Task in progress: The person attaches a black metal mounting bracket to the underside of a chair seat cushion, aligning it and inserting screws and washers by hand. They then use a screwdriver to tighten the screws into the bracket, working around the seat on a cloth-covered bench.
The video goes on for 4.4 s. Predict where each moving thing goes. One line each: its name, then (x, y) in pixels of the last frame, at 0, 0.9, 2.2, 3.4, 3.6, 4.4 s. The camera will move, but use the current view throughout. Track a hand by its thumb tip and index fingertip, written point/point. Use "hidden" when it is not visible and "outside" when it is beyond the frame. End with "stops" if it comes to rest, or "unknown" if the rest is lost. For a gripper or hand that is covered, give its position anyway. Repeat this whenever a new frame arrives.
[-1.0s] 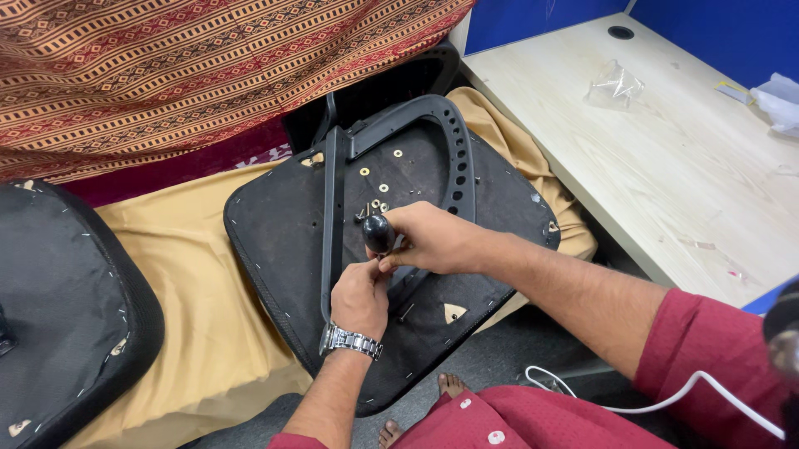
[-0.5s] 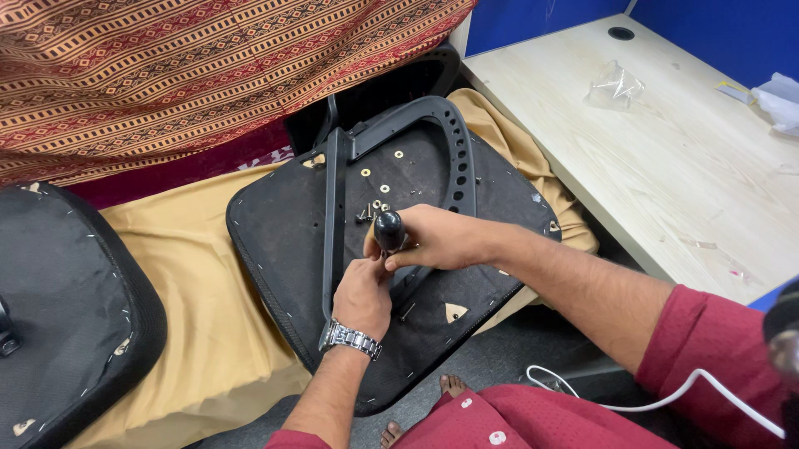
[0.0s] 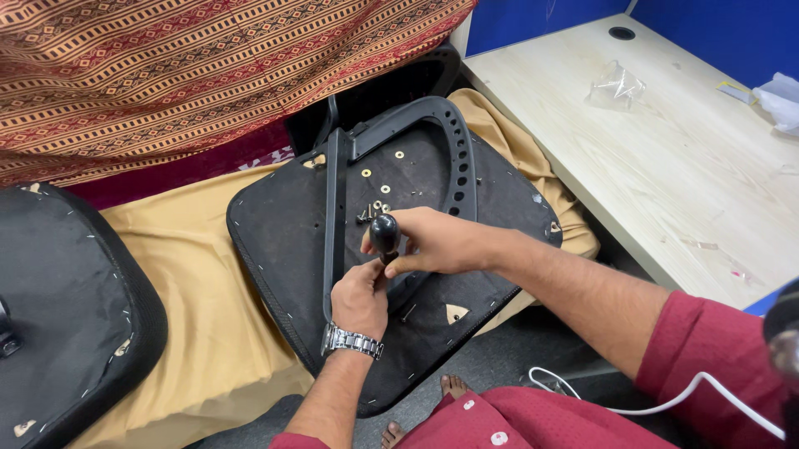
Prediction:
black-handled screwdriver: (385, 238) (391, 242) (429, 219) (415, 234) (405, 251) (398, 254)
left hand: (382, 273)/(384, 260) (384, 270)/(383, 262) (394, 283)/(390, 272) (396, 279)/(392, 277) stops
right hand: (388, 277)/(371, 250) (391, 277)/(378, 261) (400, 256)/(410, 234) (400, 267)/(390, 245) (402, 276)/(390, 262) (392, 278)/(398, 258)

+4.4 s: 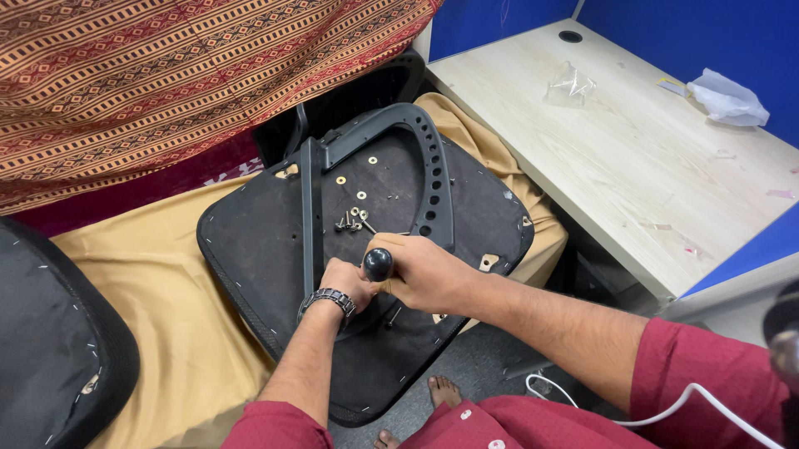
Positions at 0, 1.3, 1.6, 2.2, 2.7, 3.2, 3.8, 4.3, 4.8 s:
black-handled screwdriver: (377, 266) (356, 271) (355, 276) (363, 267) (362, 268) (363, 264) (371, 268) (355, 267) (354, 264)
left hand: (380, 286)/(372, 290) (376, 282)/(368, 274) (366, 283)/(362, 281) (368, 279)/(371, 280) (372, 283)/(373, 282) (374, 282)/(376, 271) (373, 283)/(377, 276) (368, 282)/(372, 282) (367, 282)/(367, 290)
right hand: (373, 290)/(377, 269) (367, 289)/(359, 271) (365, 294)/(368, 270) (355, 299)/(376, 257) (360, 298)/(379, 261) (358, 300)/(372, 264) (369, 299)/(383, 261) (369, 292)/(362, 268) (363, 292)/(358, 267)

